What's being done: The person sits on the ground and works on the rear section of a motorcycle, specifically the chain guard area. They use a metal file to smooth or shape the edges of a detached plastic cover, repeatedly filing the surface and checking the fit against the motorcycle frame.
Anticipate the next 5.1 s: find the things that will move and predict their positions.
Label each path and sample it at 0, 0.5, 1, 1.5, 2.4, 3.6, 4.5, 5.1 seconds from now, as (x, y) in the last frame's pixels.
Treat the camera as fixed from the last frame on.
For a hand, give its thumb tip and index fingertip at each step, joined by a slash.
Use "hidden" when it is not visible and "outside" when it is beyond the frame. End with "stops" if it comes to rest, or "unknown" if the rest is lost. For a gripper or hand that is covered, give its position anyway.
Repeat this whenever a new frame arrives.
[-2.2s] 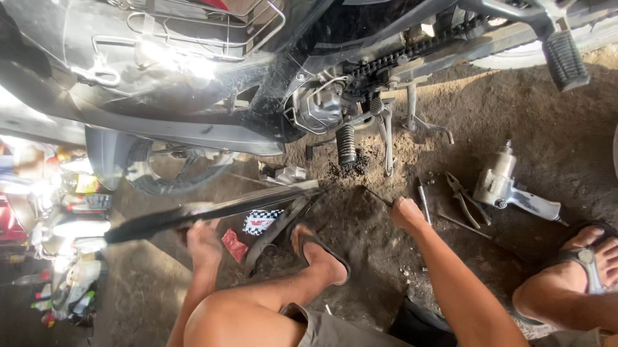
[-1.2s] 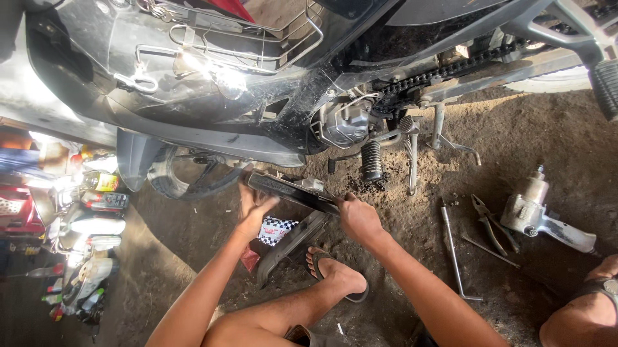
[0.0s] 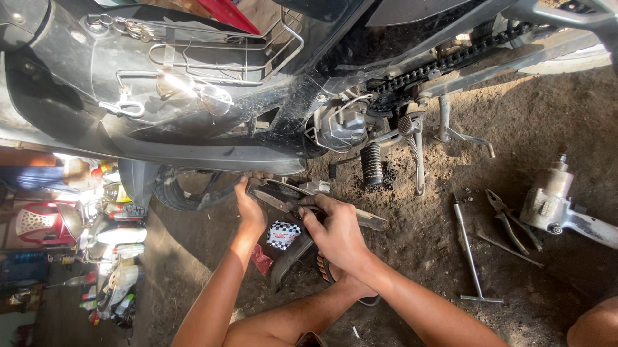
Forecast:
black-handled metal blade tool (scissors): (286, 207) (289, 207) (285, 197) (286, 200) (296, 195) (299, 195) (295, 199) (296, 204)

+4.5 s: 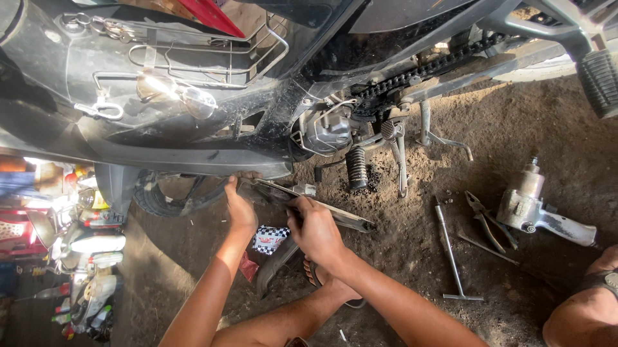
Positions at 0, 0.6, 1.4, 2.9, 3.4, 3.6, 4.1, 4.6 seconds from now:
dusty grey chain guard half with hooked end: (306, 202) (305, 203) (302, 203) (290, 199) (300, 211) (302, 213) (287, 208) (285, 211)
black-handled metal blade tool (scissors): (282, 201) (283, 207) (304, 203) (328, 209) (350, 217) (355, 217) (360, 211) (354, 209)
left hand: (231, 174)/(254, 172) (232, 172)/(254, 173) (229, 176)/(250, 177) (236, 173)/(255, 180) (233, 186)/(255, 196) (230, 195)/(252, 201) (213, 205)/(226, 206) (213, 206)/(230, 206)
right hand: (290, 219)/(289, 212) (294, 213)/(293, 208) (317, 219)/(321, 206) (341, 223)/(345, 221) (370, 225)/(370, 221) (381, 222)/(382, 222) (362, 214)/(360, 213) (357, 222)/(354, 215)

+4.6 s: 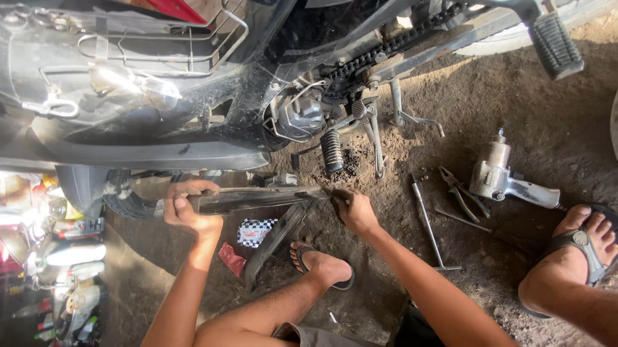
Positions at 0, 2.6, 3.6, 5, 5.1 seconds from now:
dusty grey chain guard half with hooked end: (259, 200) hidden (231, 247) stops
black curved chain guard half: (275, 237) (275, 237) (236, 193) (214, 201) (207, 206)
black-handled metal blade tool (scissors): (330, 192) (370, 203) (411, 129) (305, 201) (288, 213)
right hand: (334, 204)/(331, 198) (379, 210)/(382, 215) (415, 161)/(417, 139) (317, 215)/(318, 217) (296, 222)/(299, 226)

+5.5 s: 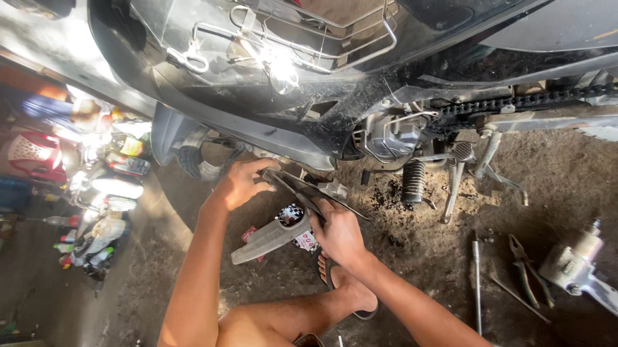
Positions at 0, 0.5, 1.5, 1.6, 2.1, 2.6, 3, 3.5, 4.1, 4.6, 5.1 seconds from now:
black curved chain guard half: (312, 195) (312, 189) (319, 193) (319, 194) (324, 190) stops
black-handled metal blade tool (scissors): (305, 200) (321, 199) (303, 200) (301, 196) (309, 191) (301, 198) (302, 197) (298, 194) (299, 200) (301, 199) (308, 186)
right hand: (313, 215)/(314, 205) (327, 211)/(325, 204) (319, 211)/(312, 201) (319, 207)/(310, 197) (314, 204)/(310, 199) (316, 213)/(308, 200) (314, 213)/(306, 201) (310, 208)/(301, 196) (313, 218)/(307, 206) (317, 216)/(310, 204) (323, 200)/(315, 190)

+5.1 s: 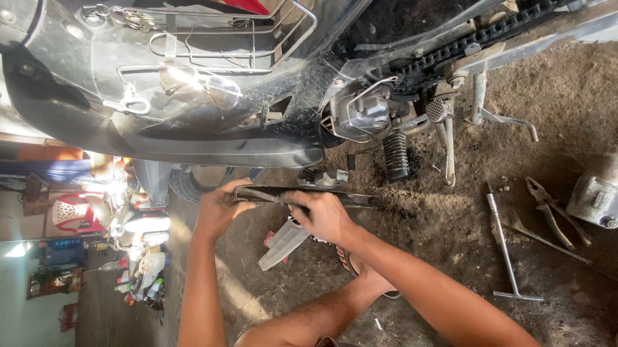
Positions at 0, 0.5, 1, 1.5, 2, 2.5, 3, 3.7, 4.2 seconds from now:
black-handled metal blade tool (scissors): (276, 200) (275, 205) (271, 203) (265, 208) (287, 199) (289, 204) (297, 203) (304, 208) (293, 210)
left hand: (253, 204)/(247, 190) (254, 207)/(248, 185) (257, 206)/(253, 184) (251, 204)/(252, 181) (254, 204)/(253, 178) (253, 207)/(248, 181) (255, 205)/(250, 178) (254, 206)/(251, 179) (258, 202)/(255, 175)
right hand: (295, 210)/(285, 202) (293, 211)/(283, 200) (287, 208)/(283, 200) (278, 210)/(271, 203) (298, 211)/(295, 202) (302, 210)/(296, 199) (310, 208)/(308, 197) (312, 214)/(307, 205) (307, 223)/(303, 214)

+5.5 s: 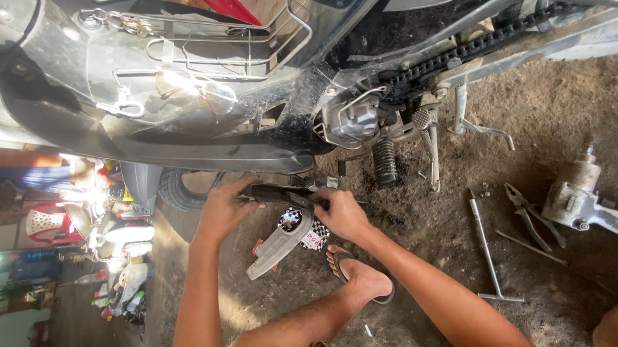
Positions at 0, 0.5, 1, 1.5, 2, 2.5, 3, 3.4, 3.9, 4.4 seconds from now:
black-handled metal blade tool (scissors): (305, 202) (315, 204) (312, 202) (307, 206) (313, 206) (311, 206) (309, 206) (343, 205) (328, 210) (340, 207)
right hand: (317, 206)/(312, 198) (324, 210)/(319, 200) (326, 206)/(322, 197) (318, 213)/(314, 204) (325, 212)/(319, 204) (322, 214)/(317, 206) (323, 215)/(316, 207) (354, 212)/(347, 204) (338, 215)/(335, 207) (345, 214)/(344, 207)

